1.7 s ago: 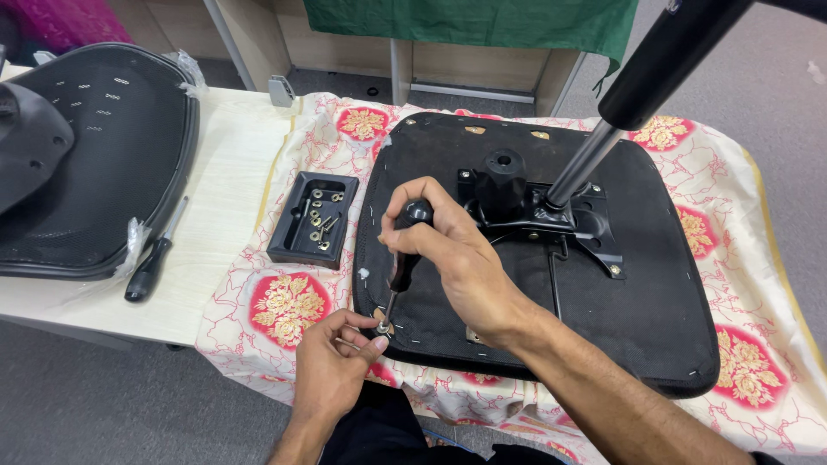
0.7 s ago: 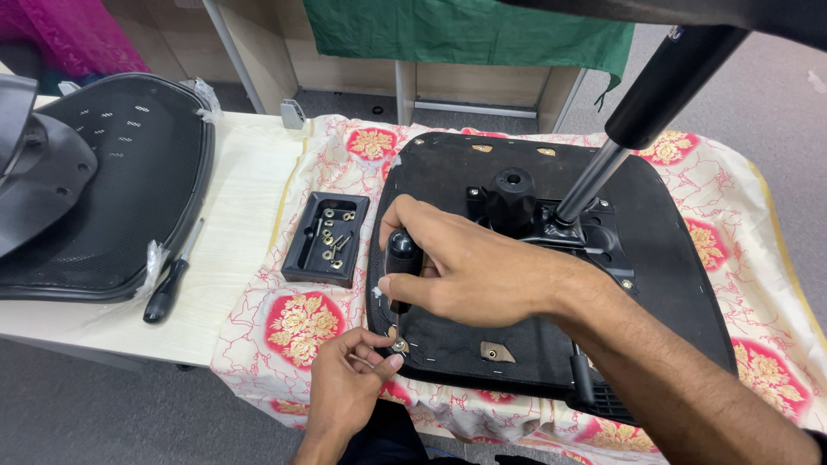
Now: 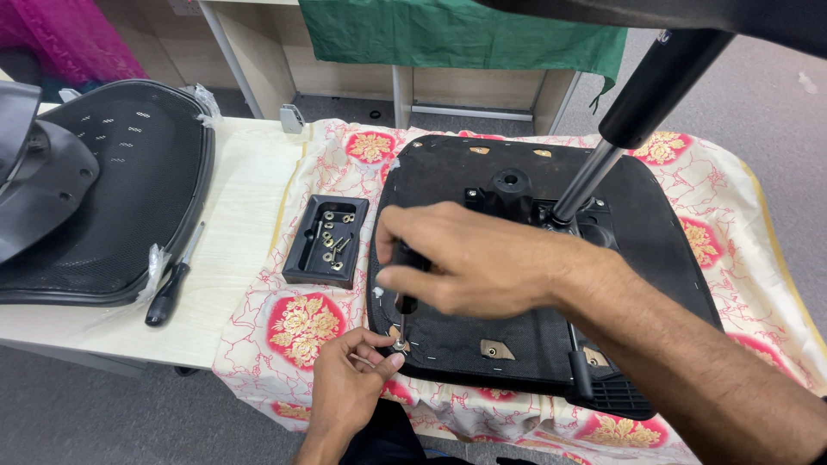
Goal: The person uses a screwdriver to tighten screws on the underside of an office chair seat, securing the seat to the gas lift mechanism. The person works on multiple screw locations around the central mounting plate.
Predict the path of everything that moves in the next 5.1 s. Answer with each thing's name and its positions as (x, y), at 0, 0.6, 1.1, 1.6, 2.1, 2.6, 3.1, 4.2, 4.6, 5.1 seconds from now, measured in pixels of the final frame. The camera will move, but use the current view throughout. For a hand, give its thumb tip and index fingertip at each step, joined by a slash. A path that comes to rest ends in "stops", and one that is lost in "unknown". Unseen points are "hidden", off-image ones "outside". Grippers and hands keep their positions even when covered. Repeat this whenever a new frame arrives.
black-handled flathead screwdriver: (407, 291) (418, 290) (415, 296) (407, 296) (426, 303) (409, 292) (423, 292) (392, 276) (399, 272) (390, 279)
left hand: (400, 360)/(394, 346) (402, 361)/(368, 352) (399, 361)/(363, 355) (397, 363)/(369, 359) (396, 360)/(372, 355) (397, 361)/(376, 357) (386, 319)/(386, 296) (408, 307)/(392, 279) (413, 306)/(394, 291) (414, 311)/(384, 296)
right hand: (397, 282)/(395, 254) (397, 322)/(424, 300) (445, 307)/(410, 310) (437, 297)/(400, 291) (402, 274)/(425, 271) (413, 305)/(403, 286) (396, 245)/(371, 190) (389, 286)/(373, 235) (401, 283)/(371, 236) (381, 300)/(378, 266)

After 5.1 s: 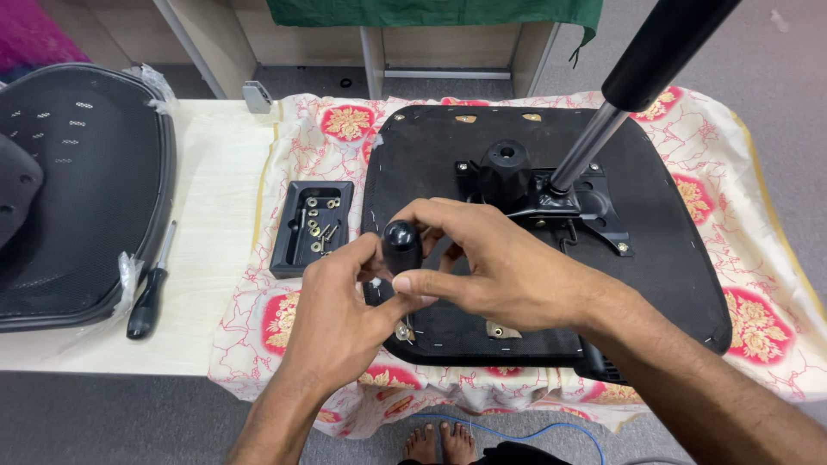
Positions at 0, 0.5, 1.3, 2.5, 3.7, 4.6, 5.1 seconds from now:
black-handled flathead screwdriver: (402, 262) (390, 251) (386, 253) (408, 267) (424, 279) (414, 291) (453, 269)
small metal screw: (403, 333) (378, 337) (368, 345) (380, 348) hidden (405, 329) (404, 320)
left hand: (428, 294)/(394, 280) (396, 270)/(378, 219) (407, 271)/(384, 225) (424, 315)/(412, 288) (439, 312)/(418, 286) (415, 341)/(406, 323) (424, 326)/(397, 326)
right hand: (397, 288)/(388, 250) (378, 267)/(381, 237) (385, 264)/(363, 220) (386, 292)/(380, 260) (381, 286)/(402, 216) (375, 261)/(389, 268) (444, 264)/(460, 222)

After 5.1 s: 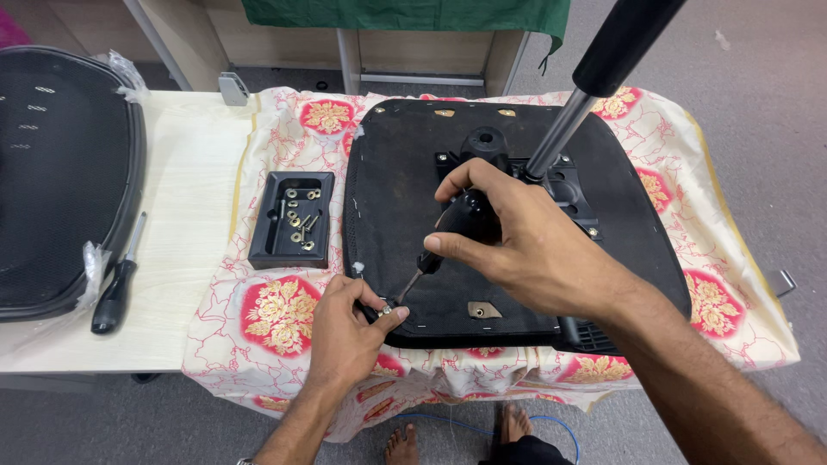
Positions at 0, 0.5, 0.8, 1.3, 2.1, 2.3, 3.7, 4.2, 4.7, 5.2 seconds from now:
black-handled flathead screwdriver: (441, 248) (485, 250) (484, 261) (497, 276) (491, 271) stops
left hand: (405, 315)/(379, 316) (414, 319)/(382, 322) (411, 328)/(396, 300) (401, 322)/(375, 325) (401, 321)/(382, 317) (397, 326)/(389, 308) (401, 325)/(385, 313) (399, 319)/(383, 322) (399, 322)/(387, 315) (398, 323)/(392, 312)
right hand: (433, 242)/(447, 204) (500, 228)/(507, 219) (513, 244)/(519, 240) (532, 276)/(545, 259) (526, 268)/(543, 264) (524, 267)/(541, 263) stops

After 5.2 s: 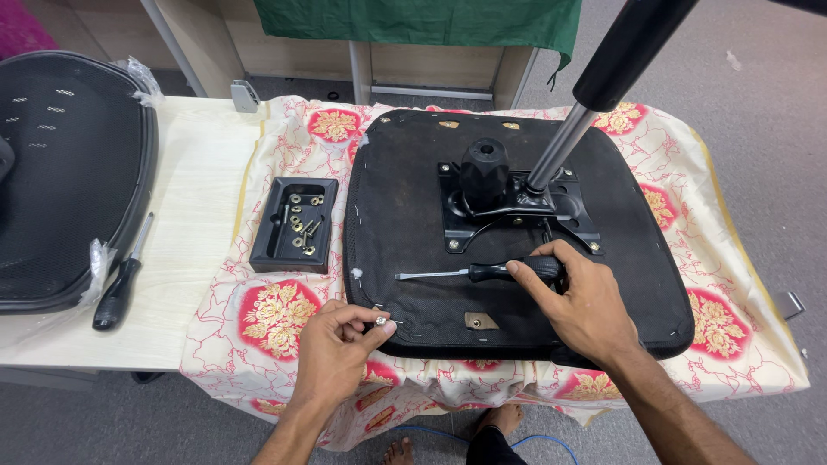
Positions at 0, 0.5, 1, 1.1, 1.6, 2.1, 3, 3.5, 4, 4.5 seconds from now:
black-handled flathead screwdriver: (481, 273) (478, 274) (478, 273) (477, 273) (477, 275) (477, 273) (475, 276) (473, 277) (362, 255) (249, 282)
left hand: (393, 329)/(387, 318) (399, 320)/(375, 332) (393, 329)/(383, 317) (395, 326)/(378, 325) (391, 328)/(379, 324) (393, 328)/(385, 316) (394, 323)/(372, 330) (393, 321)/(371, 325) (381, 268)/(377, 244) (264, 260)/(288, 294)
right hand: (514, 269)/(536, 263) (512, 270)/(533, 266) (513, 272)/(535, 267) (510, 271)/(531, 266) (510, 273)/(531, 267) (510, 272)/(531, 269) (506, 275)/(529, 269) (502, 276)/(527, 261) (354, 270)/(363, 229) (367, 334)/(386, 325)

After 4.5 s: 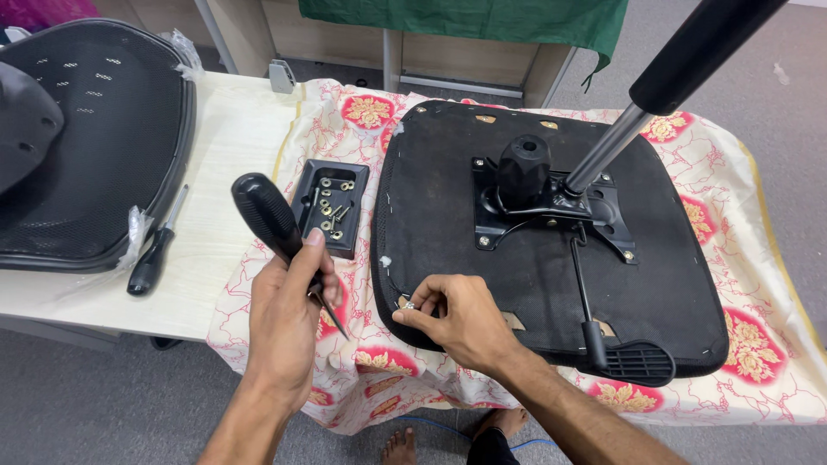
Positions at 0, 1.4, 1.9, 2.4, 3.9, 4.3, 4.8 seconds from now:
black-handled flathead screwdriver: (295, 256) (303, 272) (379, 247) (474, 252) (465, 265) (512, 257) (507, 273)
small metal screw: (408, 305) (414, 311) (407, 313) (407, 313) (414, 303) (408, 303) (383, 276)
left hand: (311, 236)/(330, 271) (320, 258)/(322, 260) (421, 259)/(396, 254) (453, 322)/(420, 273) (416, 314)/(411, 304) (419, 311)/(402, 310) (395, 284)/(394, 285)
right hand: (398, 319)/(416, 312) (402, 319)/(416, 319) (409, 302)/(395, 230) (462, 260)/(473, 236) (438, 247)/(459, 279) (514, 213)/(506, 249) (537, 275)/(517, 283)

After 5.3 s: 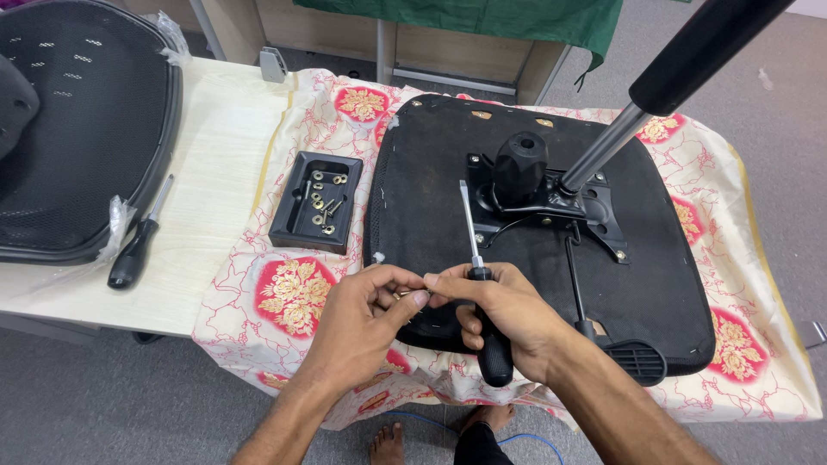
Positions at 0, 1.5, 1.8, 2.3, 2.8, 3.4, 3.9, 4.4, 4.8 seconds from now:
black-handled flathead screwdriver: (481, 282) (391, 261) (392, 265) (418, 281) (424, 250) (329, 204) (373, 223) (567, 245) (696, 217)
small metal screw: (406, 292) hidden hidden hidden hidden hidden (300, 235) stops
flat metal washer: hidden (392, 303) (387, 296) (384, 288) (385, 255) (302, 210) (301, 227) stops
left hand: (422, 301)/(423, 293) (286, 300)/(291, 304) (323, 314)/(327, 316) (371, 295)/(376, 299) (352, 327)/(357, 330) (297, 326)/(303, 329) (334, 333)/(338, 335) (437, 298)/(431, 295) (468, 251)/(453, 244)
right hand: (437, 286)/(442, 297) (395, 306)/(386, 291) (387, 300)/(391, 291) (386, 287)/(379, 289) (389, 257)/(388, 257) (305, 210)/(309, 209) (350, 235)/(353, 223) (560, 255)/(554, 271) (716, 237)/(726, 222)

